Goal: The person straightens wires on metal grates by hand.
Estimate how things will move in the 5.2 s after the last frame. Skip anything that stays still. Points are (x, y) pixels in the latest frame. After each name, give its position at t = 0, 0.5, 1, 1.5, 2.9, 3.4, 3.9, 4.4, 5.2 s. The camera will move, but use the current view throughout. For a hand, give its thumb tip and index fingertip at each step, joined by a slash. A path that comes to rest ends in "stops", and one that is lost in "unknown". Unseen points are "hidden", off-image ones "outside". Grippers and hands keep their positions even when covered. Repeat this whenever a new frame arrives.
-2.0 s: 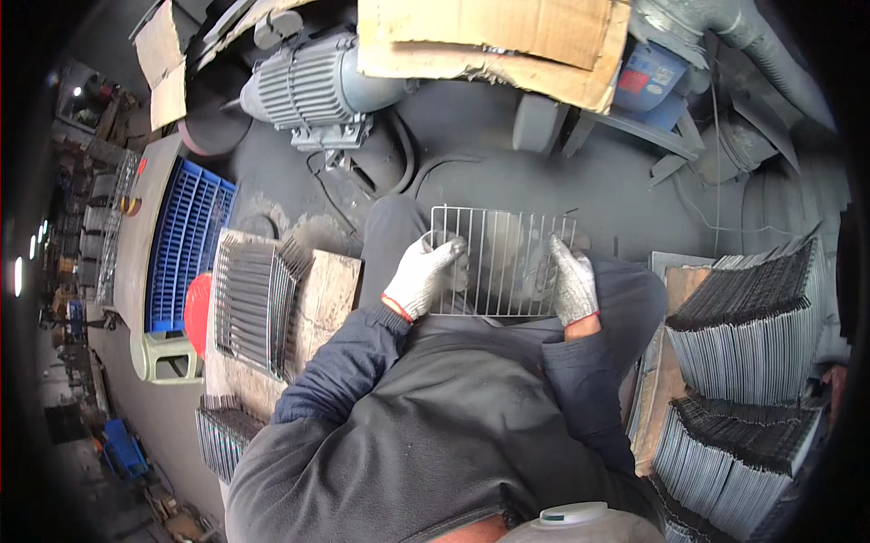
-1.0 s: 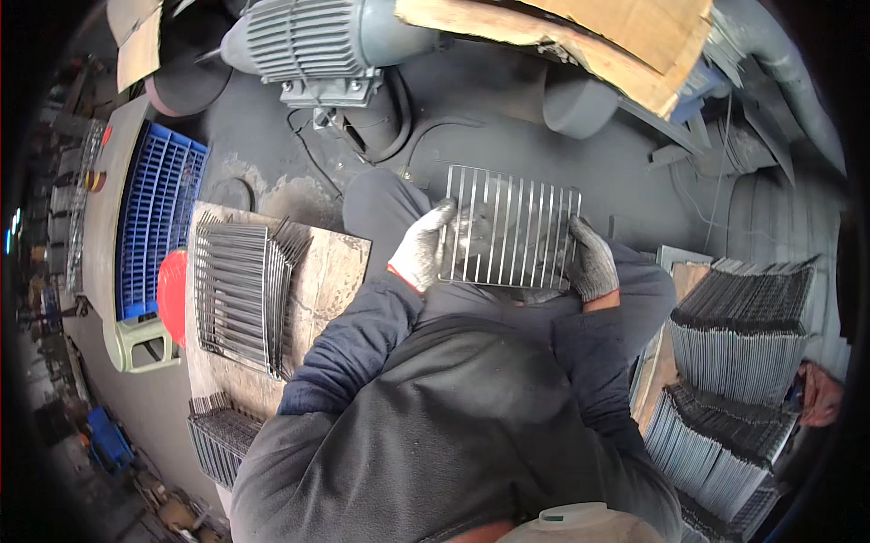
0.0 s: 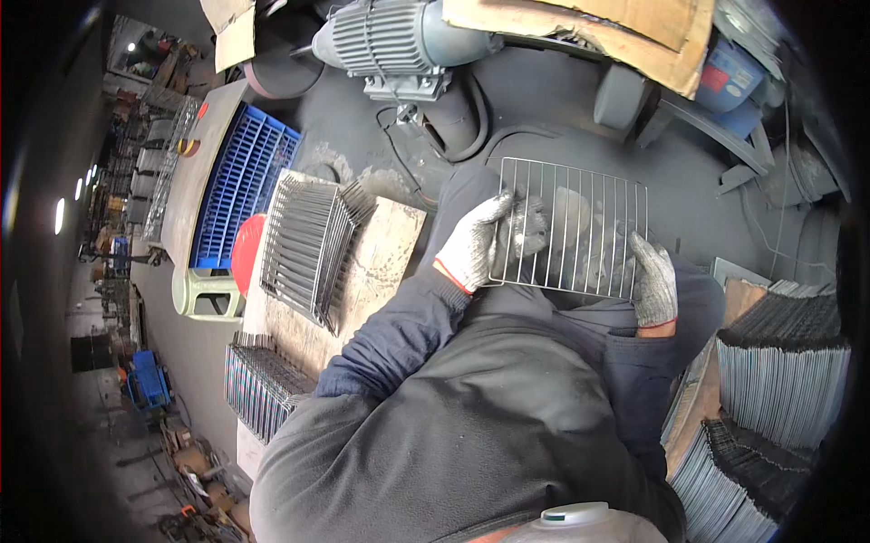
metal wire grate: (570, 227) (587, 228) (576, 212) (575, 221) (583, 231) (583, 237) (578, 239) (578, 236) (580, 243)
left hand: (503, 192)/(526, 193) (528, 192)/(549, 191) (521, 183)/(535, 179) (505, 201)/(529, 195) (513, 201)/(536, 200) (507, 204)/(532, 204) (502, 207)/(531, 207) (502, 203)/(526, 200) (493, 206)/(517, 203)
right hand: (635, 238)/(627, 232) (650, 238)/(641, 236) (648, 224)/(637, 219) (656, 217)/(643, 210) (652, 231)/(639, 230) (653, 234)/(641, 233) (650, 228)/(637, 226) (655, 231)/(642, 226) (654, 236)/(640, 223)

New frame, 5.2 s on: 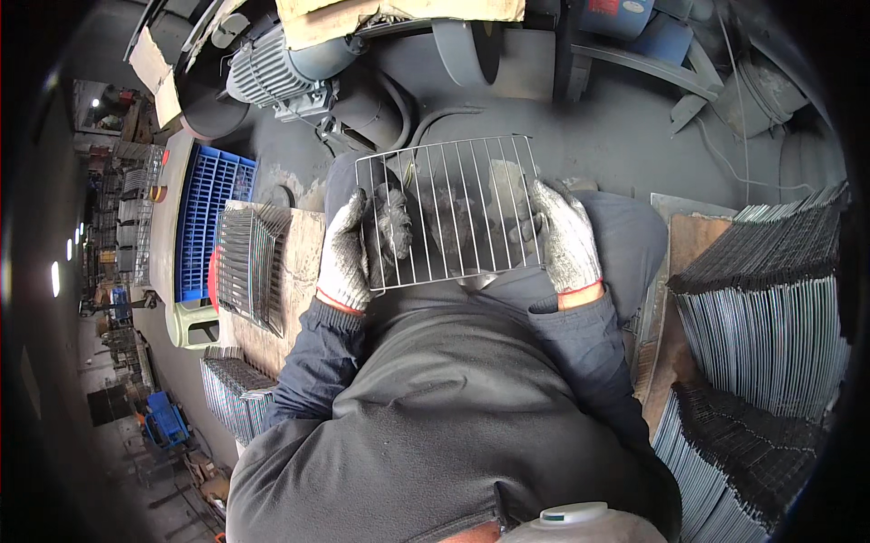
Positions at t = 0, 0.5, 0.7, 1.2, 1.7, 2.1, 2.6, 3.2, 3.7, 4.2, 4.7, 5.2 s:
metal wire grate: (450, 212) (447, 211) (446, 213) (447, 210) (443, 217) (446, 211) (445, 210) (462, 191) (458, 190) (437, 193) (522, 168) (503, 155)
left hand: (353, 197)/(382, 188) (353, 197)/(383, 189) (357, 200)/(386, 193) (357, 195)/(388, 189) (355, 204)/(388, 198) (361, 195)/(389, 189) (358, 195)/(388, 189) (370, 170)/(401, 171) (367, 170)/(393, 170) (387, 181)/(393, 182) (471, 149)/(478, 142) (457, 134)/(463, 134)
right hand: (539, 185)/(525, 175) (539, 182)/(525, 171) (534, 183)/(522, 177) (537, 185)/(528, 173) (531, 186)/(519, 181) (537, 181)/(526, 175) (537, 186)/(526, 180) (546, 191)/(537, 180) (547, 182)/(539, 168) (506, 188)/(506, 170) (584, 169)/(589, 177) (562, 141)/(567, 151)

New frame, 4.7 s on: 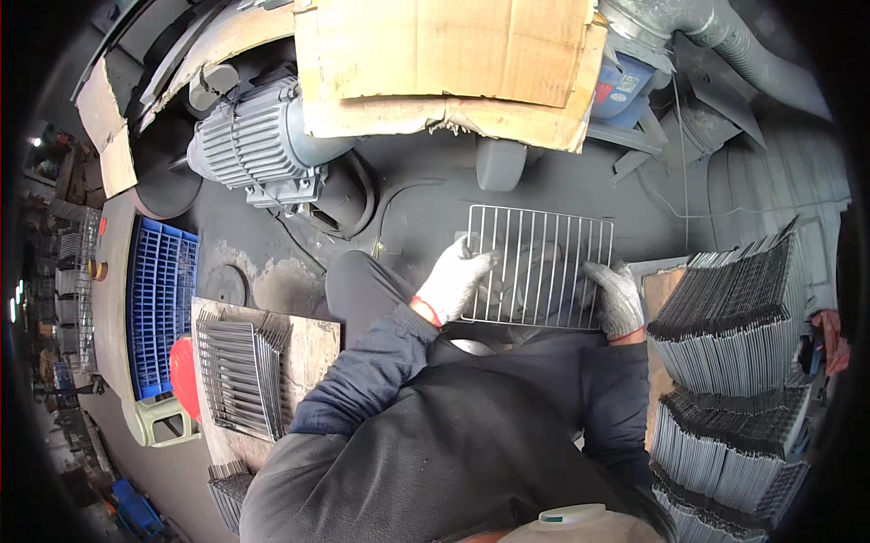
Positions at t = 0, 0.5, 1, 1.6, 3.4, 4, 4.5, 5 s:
metal wire grate: (537, 267) (521, 258) (518, 254) (490, 249) (520, 247) (413, 266) (461, 270) (497, 217)
left hand: (495, 255)/(497, 245) (480, 240)/(480, 237) (472, 240)/(471, 230) (444, 234)/(444, 229) (481, 226)/(488, 232) (366, 270)/(365, 260) (407, 279)/(400, 265) (428, 291)/(385, 258)
right hand: (587, 263)/(586, 265) (573, 243)/(570, 247) (567, 236)/(564, 235) (540, 231)/(540, 236) (581, 234)/(570, 231) (471, 255)/(469, 243) (528, 276)/(530, 257) (553, 275)/(559, 257)

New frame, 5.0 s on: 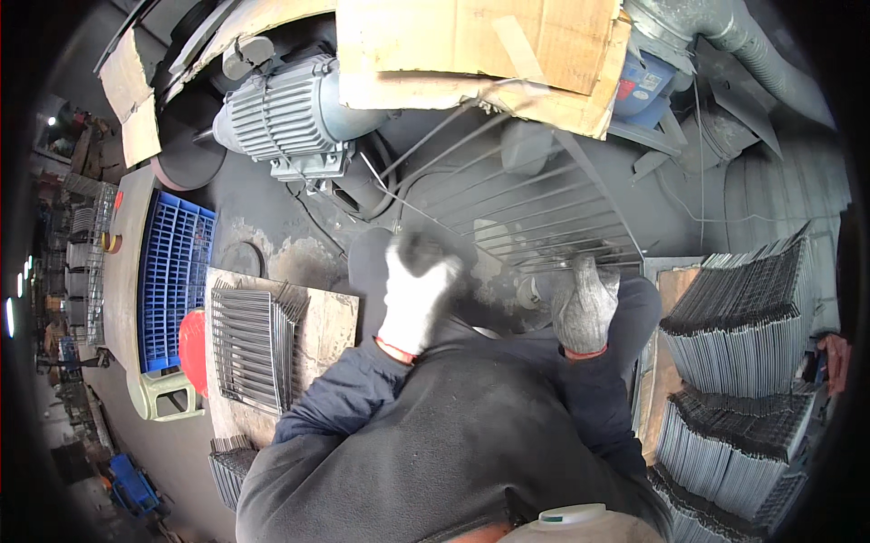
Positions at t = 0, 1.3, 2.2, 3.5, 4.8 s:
metal wire grate: (523, 197) (557, 233) (513, 231) (540, 234) (588, 258)
left hand: (453, 265)/(411, 232) (519, 218)/(516, 216) (479, 210)/(479, 210) (506, 210)/(507, 210) (546, 232)/(546, 228)
right hand: (576, 257)/(582, 239) (604, 230)/(603, 231) (564, 224)/(564, 224) (592, 222)/(587, 224) (650, 262)/(650, 246)

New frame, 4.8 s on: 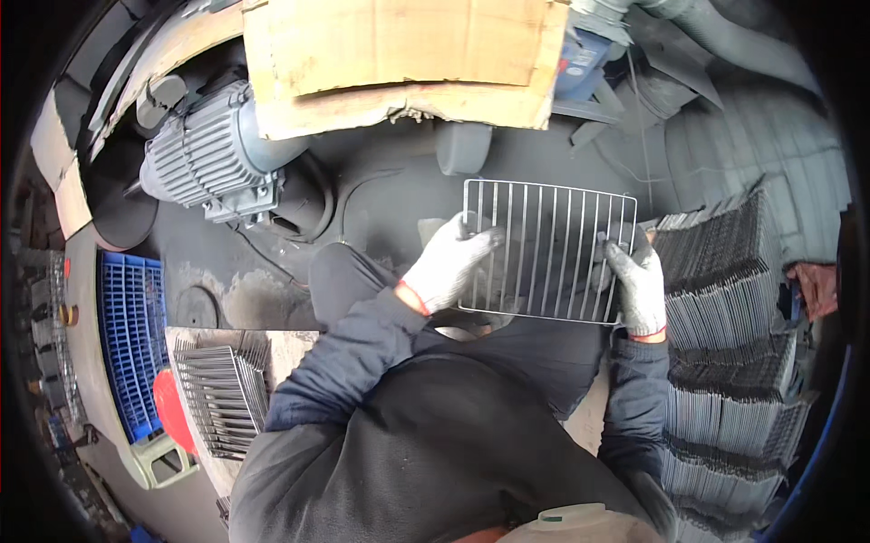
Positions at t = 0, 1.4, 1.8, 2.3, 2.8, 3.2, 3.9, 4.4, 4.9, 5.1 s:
metal wire grate: (546, 251) (499, 265) (478, 243) (445, 229) (462, 227) (535, 214) (765, 273) (754, 261) hidden hidden
metal wire grate: hidden hidden hidden hidden hidden hidden hidden (218, 395) (217, 409) (287, 358)
left hand: (500, 232)/(498, 227) (434, 268)/(434, 253) (435, 231)/(426, 230) (403, 205)/(398, 206) (425, 208)/(419, 212) (393, 225)/(394, 216) (260, 316)/(258, 303) (178, 377)/(174, 373) (148, 387)/(150, 382) (236, 338)/(226, 320)
right hand: (611, 245)/(609, 228) (556, 283)/(563, 256) (536, 229)/(536, 223) (491, 201)/(492, 200) (506, 198)/(509, 201) (624, 216)/(634, 204) (781, 288)/(789, 267) (775, 275)/(780, 273) (639, 288)/(661, 246) (397, 297)/(407, 239)

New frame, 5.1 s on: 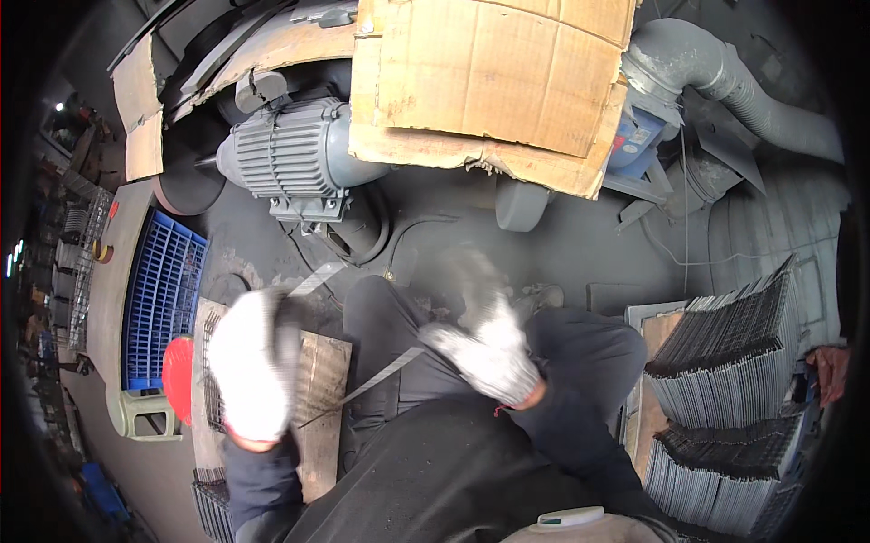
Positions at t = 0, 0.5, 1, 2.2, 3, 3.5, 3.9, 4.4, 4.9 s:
metal wire grate: (326, 350) (524, 292) (504, 283) (528, 285) (466, 310) (534, 282) (498, 289) (523, 285) (520, 287)
left hand: (284, 319)/(280, 301) (480, 273)/(475, 268) (462, 268)/(459, 268) (487, 261)/(486, 265) (443, 307)/(431, 283) (446, 290)/(409, 266) (457, 284)/(454, 288) (488, 261)/(486, 257) (485, 258)/(483, 260)
right hand: (439, 322)/(458, 274) (579, 276)/(578, 286) (562, 266)/(557, 273) (578, 278)/(573, 273) (495, 298)/(524, 258) (567, 324)/(571, 305) (586, 313)/(610, 299) (568, 278)/(565, 272) (566, 275)/(563, 275)

